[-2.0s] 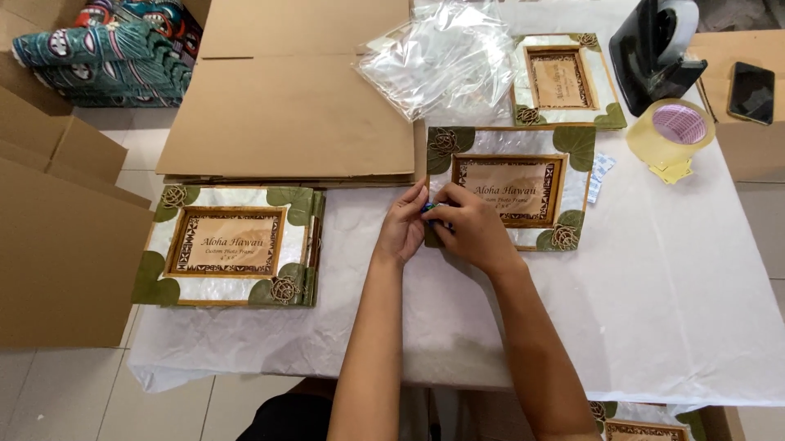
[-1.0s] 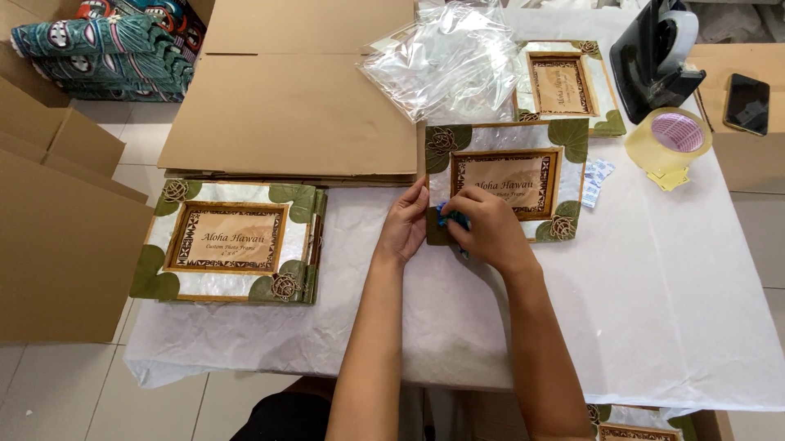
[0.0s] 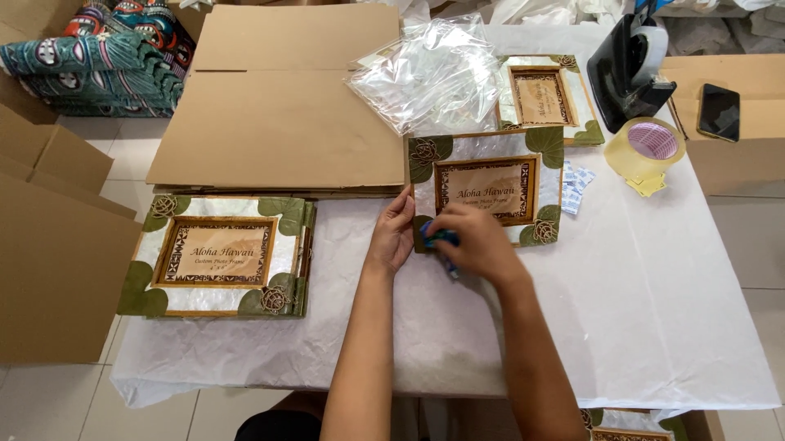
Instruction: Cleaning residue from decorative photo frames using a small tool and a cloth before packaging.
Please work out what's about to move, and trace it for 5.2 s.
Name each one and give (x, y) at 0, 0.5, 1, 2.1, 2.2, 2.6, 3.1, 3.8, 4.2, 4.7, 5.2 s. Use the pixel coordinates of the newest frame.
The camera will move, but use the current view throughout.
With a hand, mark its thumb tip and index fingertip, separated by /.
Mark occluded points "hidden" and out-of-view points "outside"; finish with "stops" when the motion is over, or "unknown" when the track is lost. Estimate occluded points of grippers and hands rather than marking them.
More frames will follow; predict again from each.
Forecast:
small blue patterned cloth: (440, 238) (454, 235) (455, 230) (457, 206) (447, 209) (465, 207) (470, 215) (517, 206) (489, 215) (507, 215) (483, 219)
right hand: (437, 243)/(431, 236) (455, 237)/(450, 230) (452, 236)/(450, 225) (460, 207)/(458, 201) (443, 220)/(441, 205) (467, 222)/(462, 216) (471, 226)/(468, 222) (521, 217)/(518, 211) (492, 222)/(488, 215) (513, 221)/(511, 213) (489, 222)/(484, 214)

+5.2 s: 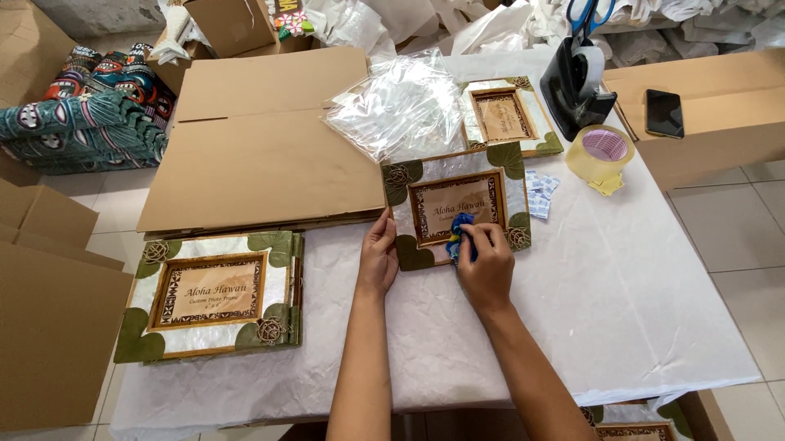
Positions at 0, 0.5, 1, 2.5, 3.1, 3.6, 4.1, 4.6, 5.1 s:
small blue patterned cloth: (460, 233) (473, 229) (447, 235) (478, 211) (480, 211) (457, 215) (478, 209) (461, 218) (447, 218)
right hand: (467, 235)/(461, 228) (481, 233)/(477, 225) (452, 238)/(445, 230) (439, 239)/(462, 206) (461, 231)/(480, 199) (428, 245)/(444, 208) (480, 232)/(477, 203) (430, 244)/(439, 211) (433, 243)/(433, 211)

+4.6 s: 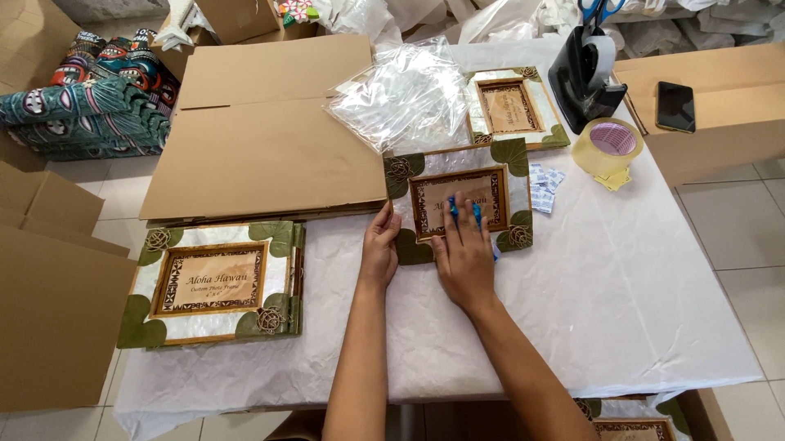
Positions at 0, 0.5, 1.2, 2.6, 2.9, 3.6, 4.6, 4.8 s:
Aloha Hawaii photo frame with green leaf corners: (459, 201) (459, 202) (460, 202) (414, 228) (394, 239) (385, 238) (378, 236) (376, 236)
small blue patterned cloth: (464, 211) (449, 210) (456, 213) hidden (467, 213) hidden (406, 200) (387, 206)
left hand: (398, 214)/(393, 198) (397, 215)/(392, 199) (399, 215)/(393, 198) (360, 239)/(365, 225) (338, 256)/(343, 241) (326, 255)/(331, 244) (329, 255)/(331, 242) (331, 255)/(320, 234)

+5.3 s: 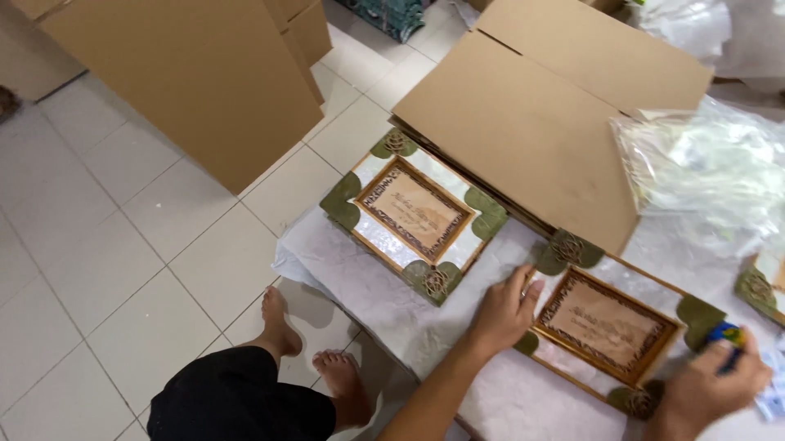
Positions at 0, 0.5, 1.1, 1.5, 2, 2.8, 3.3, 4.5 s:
Aloha Hawaii photo frame with green leaf corners: (608, 326) (631, 351) (651, 359) (634, 354) (637, 354) (633, 352) (644, 360) (644, 364)
small blue patterned cloth: (726, 341) (731, 413) outside (768, 377) (734, 433) (733, 410) (727, 356) (777, 404)
left hand: (540, 283)/(535, 265) (564, 297)/(561, 286) (587, 301)/(587, 299) (573, 299)/(573, 296) (573, 299)/(573, 293) (572, 301)/(570, 291) (581, 305)/(581, 294) (583, 309)/(582, 296)
right hand: (720, 347)/(744, 327) (724, 389)/(702, 419) (739, 434)/outside (760, 390)/outside outside/(753, 431) (713, 433)/(746, 412) (687, 380)/(717, 329) (749, 407)/outside

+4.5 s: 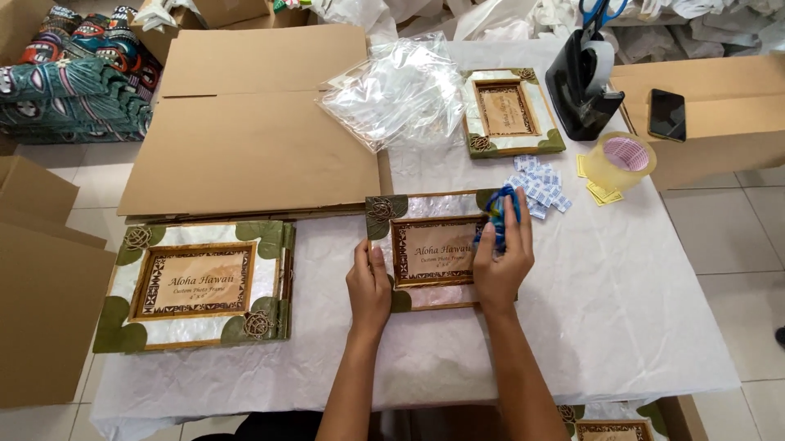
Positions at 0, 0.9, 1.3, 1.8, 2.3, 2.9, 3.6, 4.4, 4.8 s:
small blue patterned cloth: (500, 214) (459, 233) (445, 227) (412, 247) (434, 233) (405, 232) (407, 236) stops
right hand: (494, 228)/(501, 197) (464, 235)/(461, 219) (441, 242)/(443, 224) (438, 257)/(424, 243) (435, 245)/(434, 228) (406, 252)/(391, 229) (414, 248)/(396, 232) (416, 248)/(396, 232) (407, 247)/(398, 235)

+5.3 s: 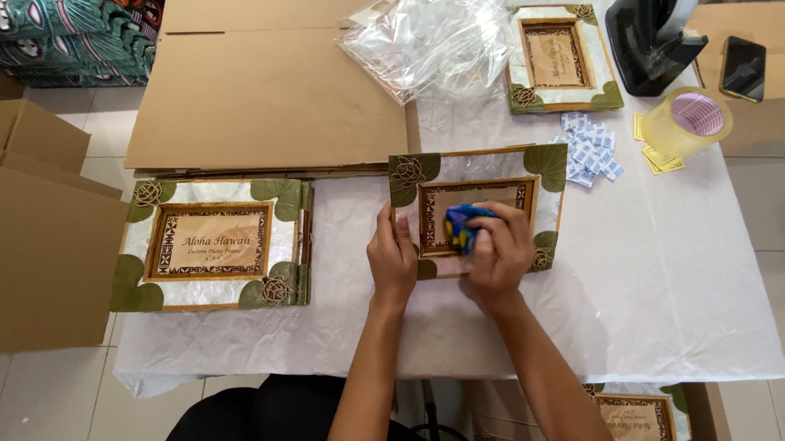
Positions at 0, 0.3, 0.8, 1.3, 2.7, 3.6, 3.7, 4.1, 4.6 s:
small blue patterned cloth: (464, 227) (437, 213) (451, 213) (459, 226) (467, 224) (429, 252) (432, 252) (460, 233) (447, 246)
right hand: (482, 225)/(466, 226) (441, 218)/(424, 195) (427, 234)/(412, 207) (426, 267)/(428, 226) (467, 230)/(465, 222) (435, 256)/(424, 253) (438, 255)/(425, 253) (463, 238)/(450, 232) (434, 256)/(423, 251)

